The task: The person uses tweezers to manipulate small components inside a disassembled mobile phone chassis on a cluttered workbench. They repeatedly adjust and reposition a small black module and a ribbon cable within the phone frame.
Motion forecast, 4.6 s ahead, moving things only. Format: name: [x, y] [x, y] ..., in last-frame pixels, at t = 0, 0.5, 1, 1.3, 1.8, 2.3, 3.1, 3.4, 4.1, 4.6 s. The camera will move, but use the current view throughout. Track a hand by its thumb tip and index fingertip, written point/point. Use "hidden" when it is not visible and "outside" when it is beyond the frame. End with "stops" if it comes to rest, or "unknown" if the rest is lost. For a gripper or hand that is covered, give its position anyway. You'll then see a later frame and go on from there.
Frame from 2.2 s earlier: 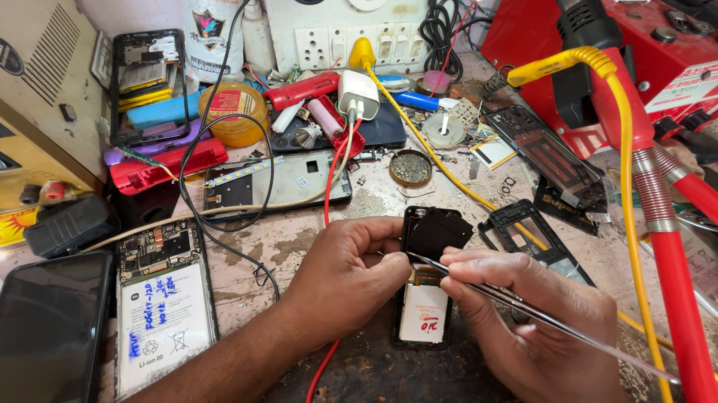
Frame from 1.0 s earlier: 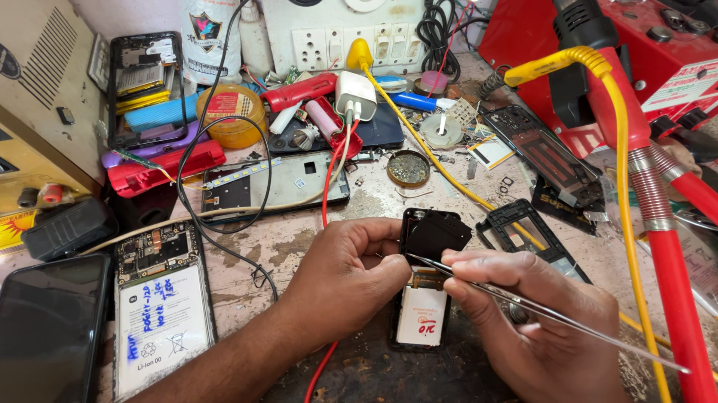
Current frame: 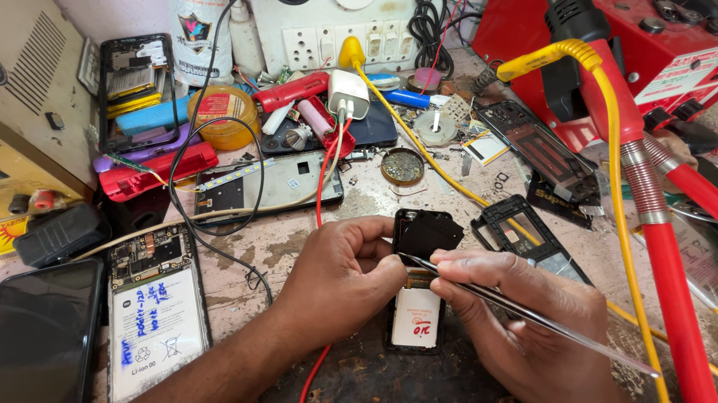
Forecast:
small black phone chassis with white battery: [418, 284] [418, 284] [419, 284] [420, 285] [420, 284] [414, 307] [412, 320] [409, 322] stops
long metal tweezers: [525, 313] [526, 312] [524, 316] [524, 309] [536, 294] [553, 281] [544, 291] [553, 292] [550, 298] [554, 290]
small black plastic phone module: [430, 235] [430, 235] [430, 235] [430, 235] [430, 235] [436, 269] [438, 283] [436, 287] [438, 291] [438, 293]
right hand: [441, 290]/[448, 269] [444, 289]/[452, 265] [442, 290]/[448, 271] [442, 288]/[449, 266] [451, 277]/[456, 253] [465, 263]/[473, 247] [464, 275]/[473, 266] [462, 274]/[468, 264] [461, 285]/[462, 273] [463, 282]/[465, 272]

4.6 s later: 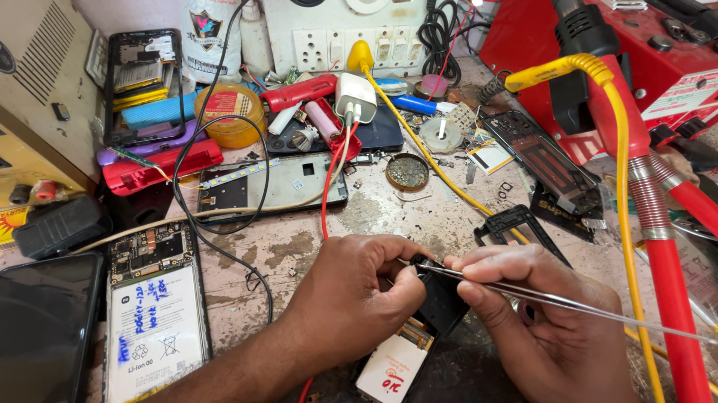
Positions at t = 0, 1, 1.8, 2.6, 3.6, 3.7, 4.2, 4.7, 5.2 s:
small black phone chassis with white battery: [409, 335] [413, 335] [413, 335] [415, 332] [427, 306] [427, 307] [425, 307] [425, 306] [439, 294]
long metal tweezers: [561, 302] [569, 289] [567, 288] [566, 293] [507, 289] [505, 290] [500, 288] [508, 284] [535, 283]
small black plastic phone module: [442, 301] [445, 300] [445, 300] [445, 297] [435, 263] [435, 264] [433, 262] [434, 261] [447, 246]
left hand: [410, 277]/[430, 266] [412, 278]/[432, 267] [414, 277]/[431, 267] [414, 277]/[433, 265] [406, 278]/[432, 233] [407, 276]/[437, 237] [420, 267]/[434, 237] [422, 271]/[433, 237] [429, 267]/[446, 236]
right hand: [468, 290]/[470, 280] [468, 284]/[472, 274] [468, 283]/[471, 270] [467, 285]/[470, 270] [450, 272]/[460, 243] [448, 270]/[461, 242] [447, 273]/[466, 245] [452, 267]/[470, 243] [465, 264]/[500, 245]

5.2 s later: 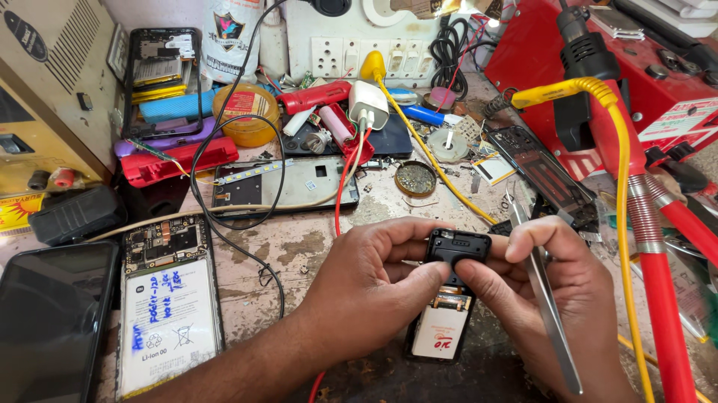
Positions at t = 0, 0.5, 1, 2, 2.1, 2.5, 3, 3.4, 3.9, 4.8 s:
small black phone chassis with white battery: [449, 298] [445, 299] [443, 299] [421, 298] [407, 302] [385, 324] [394, 320] [406, 310] [423, 311] [398, 233]
long metal tweezers: [542, 291] [537, 289] [535, 286] [496, 285] [505, 290] [563, 272] [553, 222] [489, 330] [472, 253] [498, 264]
small black plastic phone module: [458, 252] [453, 250] [456, 250] [434, 250] [424, 261] [409, 289] [413, 304] [417, 302] [434, 303] [422, 223]
left hand: [442, 271]/[457, 242] [445, 264]/[451, 248] [440, 261]/[442, 245] [426, 260]/[430, 248] [421, 262]/[430, 253] [399, 290]/[389, 258] [394, 301]/[396, 286] [421, 345]/[397, 294] [428, 346]/[417, 315] [426, 257]/[415, 217]
right hand: [474, 270]/[509, 253] [469, 266]/[501, 251] [466, 277]/[495, 255] [442, 279]/[464, 266] [454, 270]/[471, 255] [523, 239]/[535, 216] [525, 277]/[567, 200] [481, 356]/[487, 333] [477, 291]/[478, 280] [631, 232]/[621, 218]

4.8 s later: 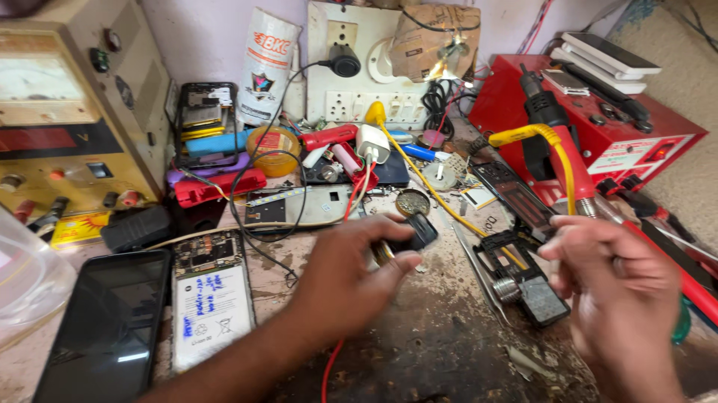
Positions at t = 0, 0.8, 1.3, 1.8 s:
small black phone chassis with white battery: [401, 240] [424, 288] [361, 208] [385, 222]
small black plastic phone module: [418, 232] [436, 283] [383, 184] [398, 213]
left hand: [422, 256]/[413, 228] [427, 315]/[424, 285] [365, 204]/[373, 189] [383, 233]/[390, 214]
right hand: [574, 240]/[568, 232] [484, 314]/[489, 300] [568, 278]/[555, 252] [518, 291]/[511, 278]

